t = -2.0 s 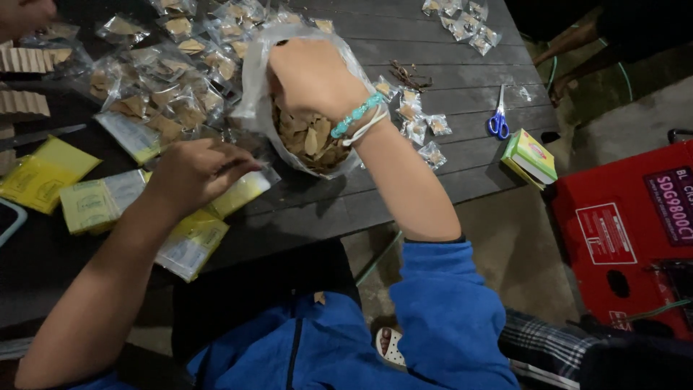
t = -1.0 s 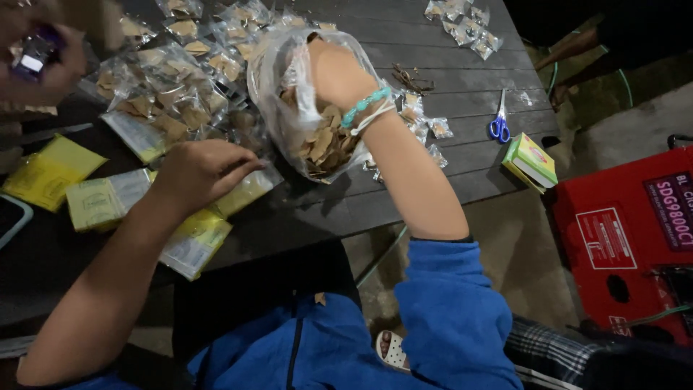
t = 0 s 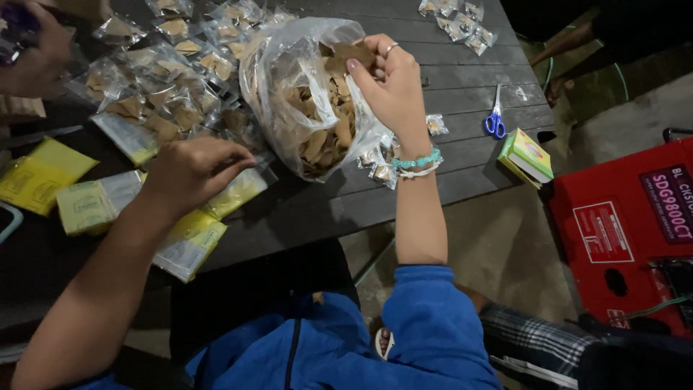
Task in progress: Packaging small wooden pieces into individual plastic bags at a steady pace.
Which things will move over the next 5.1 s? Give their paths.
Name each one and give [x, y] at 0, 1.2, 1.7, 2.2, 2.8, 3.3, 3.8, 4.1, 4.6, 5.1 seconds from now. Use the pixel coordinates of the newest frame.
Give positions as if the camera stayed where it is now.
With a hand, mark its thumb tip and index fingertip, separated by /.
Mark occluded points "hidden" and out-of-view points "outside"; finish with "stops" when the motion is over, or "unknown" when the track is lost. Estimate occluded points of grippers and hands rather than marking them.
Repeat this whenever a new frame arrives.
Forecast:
small clear plastic pouch: [262, 169] [257, 156] [259, 156] [259, 155] [259, 155] [259, 154] [237, 148] [189, 152] [201, 147] [216, 143]
thin brown leaf-shaped piece: hidden hidden hidden [355, 75] [351, 72] [345, 76] [246, 111] [189, 119] [192, 116] [213, 119]
left hand: [252, 166]/[249, 157] [216, 154]/[245, 148] [224, 158]/[243, 147] [227, 156]/[245, 145] [233, 159]/[249, 141] [232, 157]/[249, 141] [224, 129]/[231, 122] [182, 110]/[191, 117] [209, 119]/[203, 124] [212, 118]/[217, 119]
right hand: [351, 61]/[352, 61] [342, 105]/[348, 108] [347, 92]/[346, 69] [354, 79]/[351, 82] [347, 84]/[348, 65] [352, 87]/[350, 57] [279, 108]/[277, 108] [240, 169]/[213, 158] [236, 169]/[207, 154] [224, 118]/[218, 112]

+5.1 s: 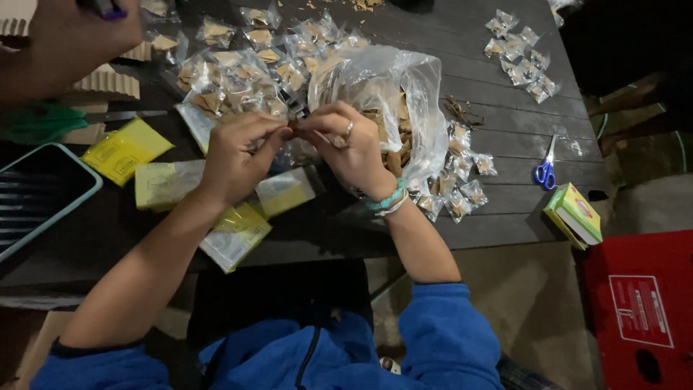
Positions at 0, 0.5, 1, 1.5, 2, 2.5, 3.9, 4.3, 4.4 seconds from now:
thin brown leaf-shaped piece: [292, 128] [293, 129] [300, 128] [301, 132] [299, 147] [293, 145] [294, 137] stops
left hand: [291, 127]/[295, 128] [285, 130]/[293, 126] [281, 126]/[270, 86] [291, 129]/[289, 124] [287, 145]/[284, 119] [284, 148]/[292, 118] [301, 147]/[289, 106] stops
right hand: [303, 129]/[300, 122] [297, 129]/[297, 121] [323, 104]/[329, 103] [310, 123]/[314, 120] [310, 145]/[313, 142] [313, 142]/[306, 147] [305, 134]/[307, 125] [296, 141]/[294, 131] [301, 139]/[294, 133]

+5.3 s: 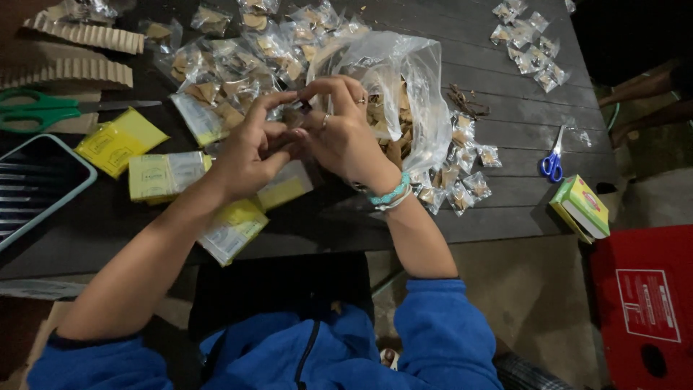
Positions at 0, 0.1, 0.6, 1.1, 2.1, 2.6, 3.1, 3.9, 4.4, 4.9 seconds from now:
small clear plastic pouch: [295, 121] [295, 122] [297, 127] [291, 128] [291, 134] [293, 132] [293, 131] [289, 131] [292, 131] [290, 137]
thin brown leaf-shaped piece: [295, 117] [295, 118] hidden hidden [290, 145] hidden hidden hidden hidden hidden
left hand: [291, 147]/[291, 95] [288, 151]/[293, 94] [298, 140]/[290, 96] [284, 125]/[273, 86] [280, 130]/[284, 126] [271, 134]/[290, 131] [285, 128]/[289, 120] [279, 110]/[291, 113] [287, 120]/[290, 115] [288, 130]/[288, 128]
right hand: [293, 126]/[302, 128] [293, 129]/[303, 130] [297, 143]/[293, 137] [295, 124]/[297, 100] [300, 131]/[298, 125] [297, 135]/[298, 117] [297, 129]/[297, 117] [298, 121]/[297, 116] [298, 126]/[296, 119] [293, 132]/[292, 127]

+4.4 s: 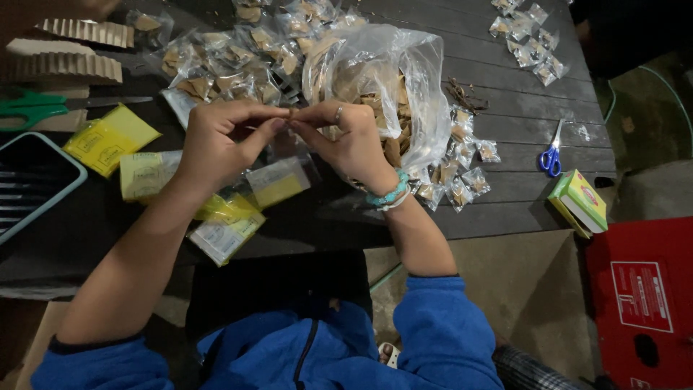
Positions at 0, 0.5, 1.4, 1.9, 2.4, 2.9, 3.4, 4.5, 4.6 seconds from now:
left hand: [282, 117]/[285, 112] [283, 127]/[283, 125] [265, 123]/[271, 114] [264, 123]/[276, 124] [268, 122]/[270, 123] [272, 116]/[275, 107] [273, 119]/[273, 116] [271, 121]/[265, 114] [271, 120]/[265, 113]

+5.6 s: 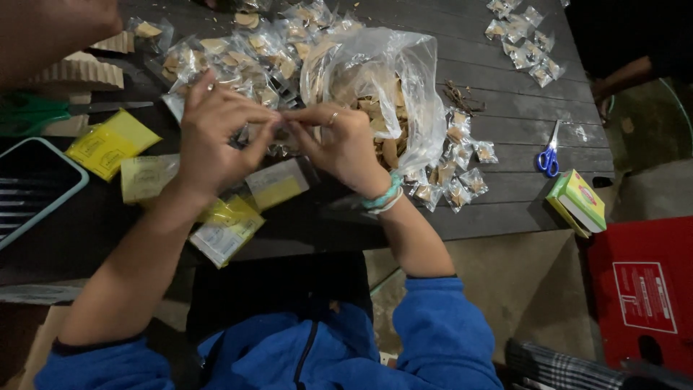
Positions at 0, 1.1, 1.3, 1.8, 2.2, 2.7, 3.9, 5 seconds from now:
small clear plastic pouch: [281, 129] [240, 123] hidden hidden hidden hidden hidden hidden
small clear plastic pouch: hidden hidden hidden [283, 179] [284, 178] [314, 181] [317, 166] [317, 166]
left hand: [271, 121]/[272, 118] [269, 122]/[246, 109] [289, 204]/[276, 158] [284, 205]/[278, 160] [291, 209]/[285, 158] [308, 175]/[310, 176] [309, 168]/[301, 163] [305, 167]/[308, 156]
right hand: [284, 127]/[285, 117] [310, 192]/[287, 149] [307, 190]/[306, 163] [305, 189]/[295, 154] [331, 169]/[333, 154] [319, 180]/[321, 174] [395, 114]/[404, 110] [420, 72]/[421, 76]

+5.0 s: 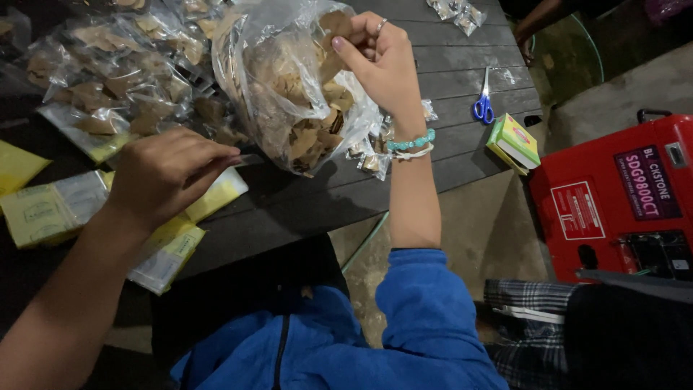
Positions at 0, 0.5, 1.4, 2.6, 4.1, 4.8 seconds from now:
small clear plastic pouch: [248, 160] [248, 157] [250, 158] [221, 135] [204, 147] [203, 151]
thin brown leaf-shaped piece: hidden hidden hidden [217, 88] [208, 125] [202, 118]
left hand: [234, 163]/[235, 151] [232, 161]/[236, 151] [238, 162]/[237, 153] [208, 131]/[217, 119] [200, 136]/[211, 128] [203, 135]/[202, 133]
right hand: [337, 38]/[339, 42] [345, 31]/[337, 28] [328, 80]/[317, 78] [251, 119]/[245, 120] [210, 127]/[211, 114] [206, 122]/[201, 95]

